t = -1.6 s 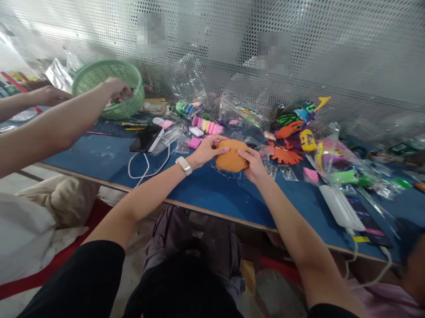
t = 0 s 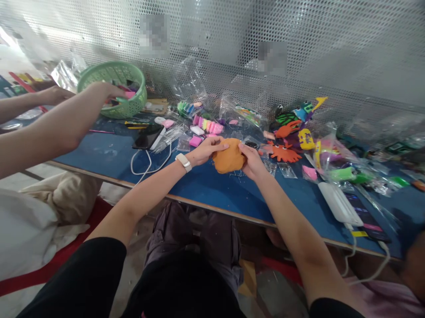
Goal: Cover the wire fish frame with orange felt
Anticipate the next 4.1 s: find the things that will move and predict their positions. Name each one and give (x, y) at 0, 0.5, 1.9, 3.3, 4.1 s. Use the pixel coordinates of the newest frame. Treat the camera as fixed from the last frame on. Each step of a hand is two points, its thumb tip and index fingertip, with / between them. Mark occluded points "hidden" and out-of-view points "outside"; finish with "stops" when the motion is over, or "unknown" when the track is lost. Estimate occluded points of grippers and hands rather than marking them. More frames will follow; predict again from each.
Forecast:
right hand: (236, 143)/(233, 149) (235, 147)/(238, 155) (237, 146)/(239, 140) (235, 148)/(234, 151) (238, 145)/(236, 149)

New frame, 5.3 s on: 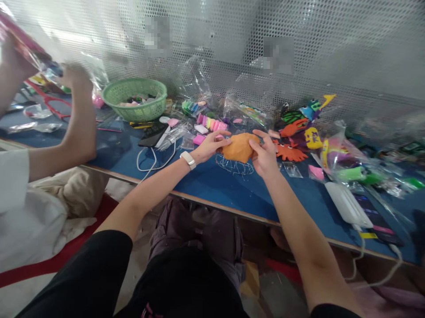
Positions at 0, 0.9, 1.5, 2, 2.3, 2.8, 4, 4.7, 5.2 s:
orange felt sheet: (239, 148) (237, 148) (236, 146) (237, 145) (238, 146) (232, 151) (233, 154) (232, 153) (236, 149)
left hand: (234, 141)/(230, 136) (232, 159)/(236, 136) (233, 155)/(234, 133) (230, 154)/(234, 134) (227, 153)/(234, 134) (225, 142)/(226, 134) unknown
right hand: (248, 140)/(253, 133) (245, 142)/(250, 137) (245, 142)/(250, 136) (243, 143)/(248, 137) (242, 145)/(248, 136) (240, 147)/(243, 141) (238, 147)/(242, 143) (240, 147)/(243, 142) (244, 144)/(248, 140)

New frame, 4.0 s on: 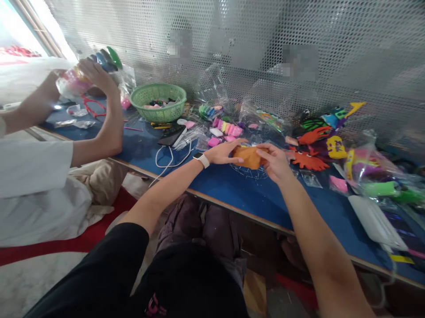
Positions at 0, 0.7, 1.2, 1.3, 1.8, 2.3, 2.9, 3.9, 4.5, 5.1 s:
orange felt sheet: (248, 157) (246, 156) (251, 153) (251, 152) (249, 151) (249, 149) (246, 150) (248, 154) stops
wire fish frame: (248, 170) (250, 170) (252, 165) (252, 166) (250, 164) (249, 162) (245, 163) hidden hidden hidden
right hand: (253, 151)/(257, 147) (255, 150)/(258, 146) (260, 148)/(264, 145) (259, 148)/(264, 144) (256, 149)/(262, 145) (255, 149)/(260, 144) (247, 152)/(259, 144) (238, 164)/(246, 143) stops

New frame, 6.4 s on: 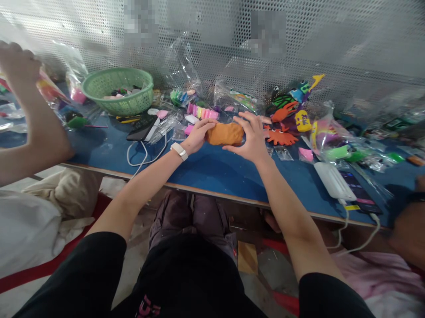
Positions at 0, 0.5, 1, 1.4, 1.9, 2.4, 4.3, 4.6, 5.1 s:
orange felt sheet: (225, 133) (221, 132) (225, 128) (223, 132) (222, 132) (221, 133) (224, 148) (232, 131) (229, 134)
left hand: (216, 123)/(216, 125) (212, 116)/(210, 121) (216, 116)/(211, 119) (221, 149)/(222, 117) (218, 145)/(220, 121) (216, 148)/(222, 120) (238, 142)/(254, 137) (237, 138)/(240, 121) (235, 140)/(232, 126)
right hand: (220, 148)/(230, 119) (238, 122)/(234, 129) (251, 114)/(239, 129) (245, 117)/(237, 133) (240, 117)/(236, 135) (240, 119)/(234, 136) (243, 122)/(238, 133) (244, 119)/(238, 133) (238, 124)/(237, 136)

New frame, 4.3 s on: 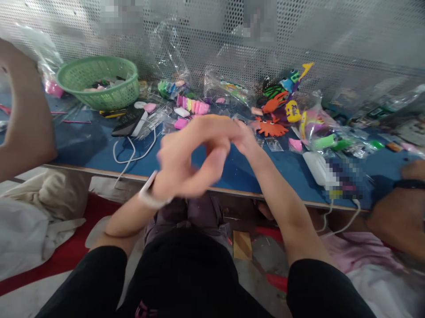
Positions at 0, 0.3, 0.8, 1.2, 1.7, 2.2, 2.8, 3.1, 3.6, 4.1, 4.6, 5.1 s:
orange felt sheet: (216, 141) (224, 124) (221, 127) (221, 126) (221, 125) (219, 126) (223, 119) (225, 116) (224, 114) (223, 114) (222, 114) (221, 116)
left hand: (226, 134)/(242, 128) (228, 131)/(231, 113) (227, 133)/(223, 119) (224, 135)/(225, 114) (222, 134)/(222, 117) (221, 135)/(223, 117) (215, 120)/(215, 114) (211, 110)/(215, 109) (206, 106)/(207, 109) (206, 108)/(208, 106) (204, 106)/(208, 107) (203, 108)/(205, 107)
right hand: (234, 114)/(229, 126) (235, 111)/(230, 126) (229, 117)/(229, 128) (232, 118)/(231, 129) (235, 118)/(231, 128) (234, 116)/(230, 129) (243, 111)/(235, 125) (246, 106)/(236, 122) (246, 111)/(238, 123) (244, 108)/(238, 124) (244, 108)/(238, 123) (242, 114)/(237, 123)

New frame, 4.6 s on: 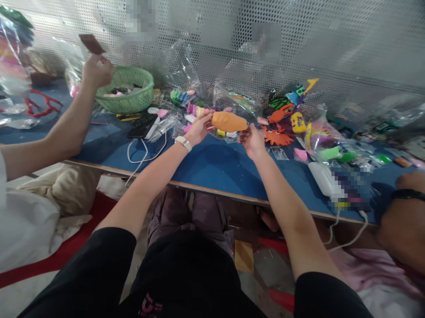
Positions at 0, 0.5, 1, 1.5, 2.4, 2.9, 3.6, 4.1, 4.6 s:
orange felt sheet: (229, 122) (228, 124) (229, 122) (229, 125) (226, 129) (226, 127) (227, 126) (229, 126) (206, 128)
left hand: (213, 113)/(216, 114) (212, 115)/(214, 115) (213, 114)/(214, 113) (214, 115)/(217, 116) (210, 121)/(212, 121) (211, 118)/(214, 121) (211, 117)/(212, 122) (227, 126)/(227, 117) (232, 134)/(235, 132)
right hand: (251, 117)/(244, 130) (249, 122)/(244, 131) (249, 123)/(243, 131) (250, 123)/(245, 132) (245, 121)/(241, 133) (247, 122)/(242, 131) (249, 124)/(242, 131) (245, 119)/(239, 131) (236, 126)/(232, 135)

